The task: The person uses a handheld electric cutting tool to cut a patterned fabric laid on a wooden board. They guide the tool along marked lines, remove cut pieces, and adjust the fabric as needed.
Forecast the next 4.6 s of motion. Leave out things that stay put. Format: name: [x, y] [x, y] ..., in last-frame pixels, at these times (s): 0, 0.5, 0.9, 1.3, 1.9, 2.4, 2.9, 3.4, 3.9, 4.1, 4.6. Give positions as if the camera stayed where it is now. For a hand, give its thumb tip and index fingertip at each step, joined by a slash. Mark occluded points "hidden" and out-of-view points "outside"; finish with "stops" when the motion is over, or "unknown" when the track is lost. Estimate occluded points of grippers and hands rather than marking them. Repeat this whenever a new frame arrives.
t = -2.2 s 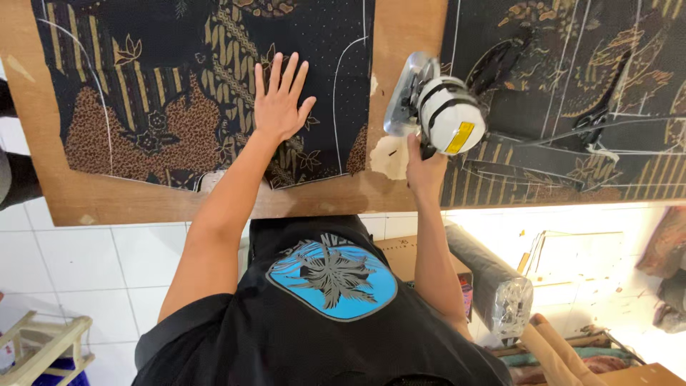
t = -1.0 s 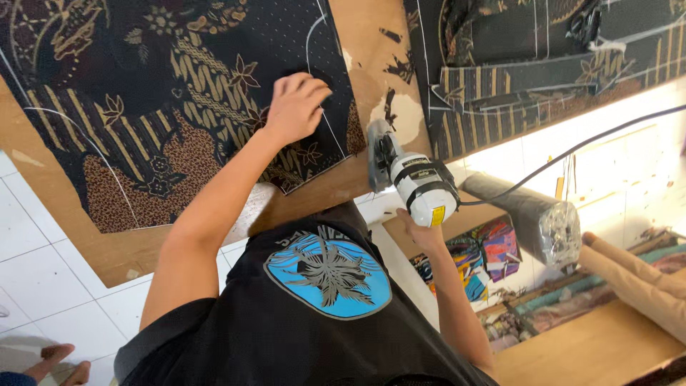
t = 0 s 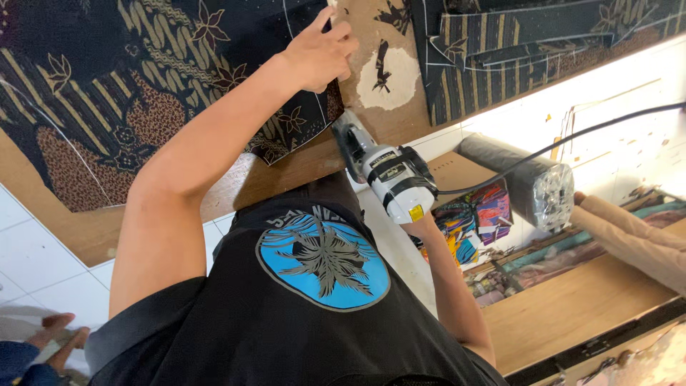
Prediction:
white electric fabric cutter: [392, 178] [393, 177] [398, 176] [414, 163] [399, 178] [395, 178] [392, 172] [385, 163] [382, 150] [381, 142] [377, 141]
left hand: [321, 78]/[334, 82] [309, 123]/[302, 89] [315, 123]/[307, 89] [321, 117]/[315, 84] [311, 122]/[307, 88] [312, 122]/[306, 87] unknown
right hand: [393, 208]/[389, 192] [392, 207]/[388, 193] [400, 207]/[393, 195] [410, 196]/[403, 184] [399, 208]/[393, 195] [395, 211]/[390, 198] [385, 203]/[380, 191] [369, 192]/[369, 177] [364, 178]/[366, 172] [360, 180]/[364, 176] [359, 176]/[363, 173]

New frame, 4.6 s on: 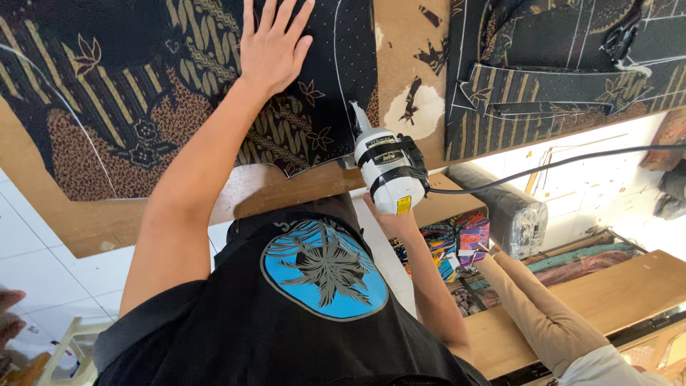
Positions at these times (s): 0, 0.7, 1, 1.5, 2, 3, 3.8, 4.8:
white electric fabric cutter: [387, 165] [380, 153] [378, 145] [373, 128] [370, 117] [366, 104] [368, 88] [375, 50]
left hand: [305, 37]/[306, 2] [306, 40]/[308, 3] [306, 41]/[308, 4] [308, 43]/[307, 6] [309, 41]/[309, 2] outside [346, 7]/outside [349, 10]/outside
right hand: [365, 197]/[367, 193] [356, 186]/[360, 181] [351, 178]/[361, 166] [343, 162]/[357, 154] [335, 150]/[344, 161] [319, 128]/[328, 134] [311, 105]/[317, 108] [313, 60]/[314, 72]

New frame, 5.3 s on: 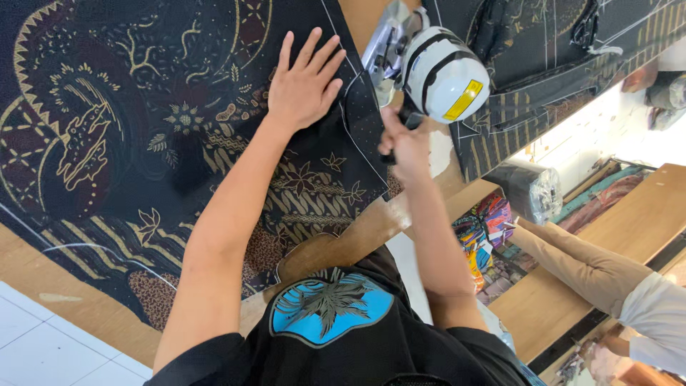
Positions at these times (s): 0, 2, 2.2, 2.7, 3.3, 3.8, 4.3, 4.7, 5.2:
white electric fabric cutter: [431, 71] [471, 47] [465, 68] [442, 100] [431, 119] [442, 113] [452, 106] stops
black batik fabric panel: [182, 139] [182, 139] [182, 139] [215, 177] [197, 164] [207, 175] [188, 148] [193, 152] [193, 159]
left hand: [339, 79]/[342, 48] [348, 378]/[333, 384] [336, 363]/[326, 367] [339, 218]/[330, 205] [323, 206]/[322, 203] [298, 241]/[285, 234] [156, 291]/[116, 309] [147, 281]/[133, 291] [163, 303]/[140, 313]
right hand: [387, 109]/[400, 112] [455, 102]/[461, 108] [451, 122]/[462, 128] [435, 151]/[439, 142] [425, 162]/[429, 153] [431, 156]/[439, 152] [404, 194]/[416, 175] [361, 174]/[372, 164] [380, 205]/[393, 201]

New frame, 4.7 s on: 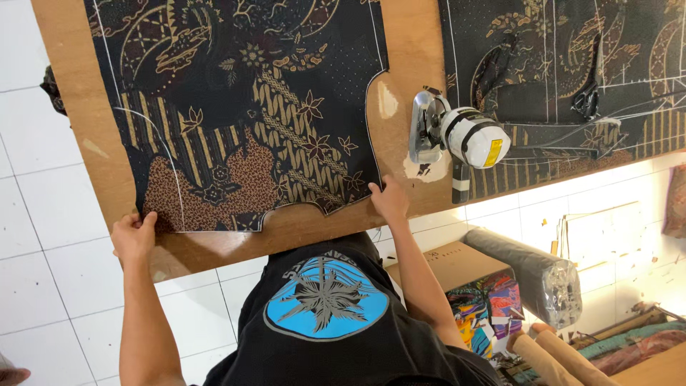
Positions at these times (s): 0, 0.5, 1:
white electric fabric cutter: [461, 134] [461, 134] [454, 147]
left hand: [156, 206]/[140, 213] [157, 237]/[134, 239] [326, 108]/[332, 88]
right hand: [370, 184]/[383, 180] [381, 214]/[394, 215] [434, 179]/[445, 174]

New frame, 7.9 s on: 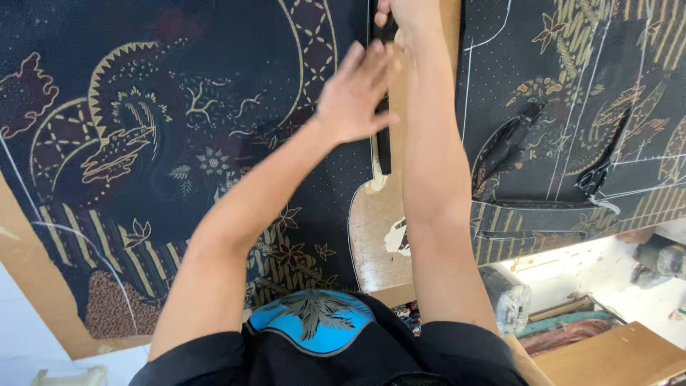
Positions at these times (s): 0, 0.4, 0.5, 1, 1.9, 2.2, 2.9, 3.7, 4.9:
white electric fabric cutter: hidden hidden [400, 24] [441, 159] [455, 211] [451, 212] [437, 243] [248, 363] [199, 376]
black batik fabric panel: [188, 150] [188, 150] [188, 150] [188, 150] [188, 150] [188, 150] [262, 150] [253, 233] [163, 325]
narrow black fabric strip: [383, 139] [416, 165] [410, 217] [241, 323] outside hidden hidden hidden hidden
left hand: [393, 114]/[390, 59] [403, 188]/[414, 186] [394, 215]/[402, 215] [252, 304]/[259, 295] outside [259, 379]/[243, 370] [124, 272]/[105, 268] [136, 286]/[131, 295] [136, 303]/[127, 312]

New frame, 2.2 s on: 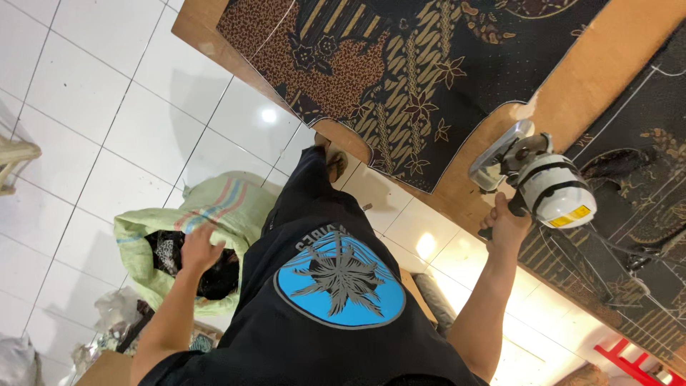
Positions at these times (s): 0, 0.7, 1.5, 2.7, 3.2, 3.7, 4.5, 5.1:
white electric fabric cutter: [544, 182] [508, 205] [257, 194] [220, 159] [240, 145] [258, 128] [288, 103] [307, 82]
black batik fabric panel: [402, 64] [393, 56] [356, 58] [332, 26] stops
left hand: [226, 235]/[219, 216] [247, 22]/[231, 8] [246, 40]/[233, 44] [234, 51]/[218, 52] [234, 53]/[218, 52] [232, 52]/[217, 52] [233, 57]/[218, 59] [232, 60]/[216, 63]
right hand: [500, 193]/[504, 204] [457, 205]/[452, 214] [217, 204]/[223, 206] [179, 145]/[188, 157] [195, 130]/[205, 146] [213, 115]/[208, 134] [240, 93]/[240, 113] [260, 77]/[264, 94]

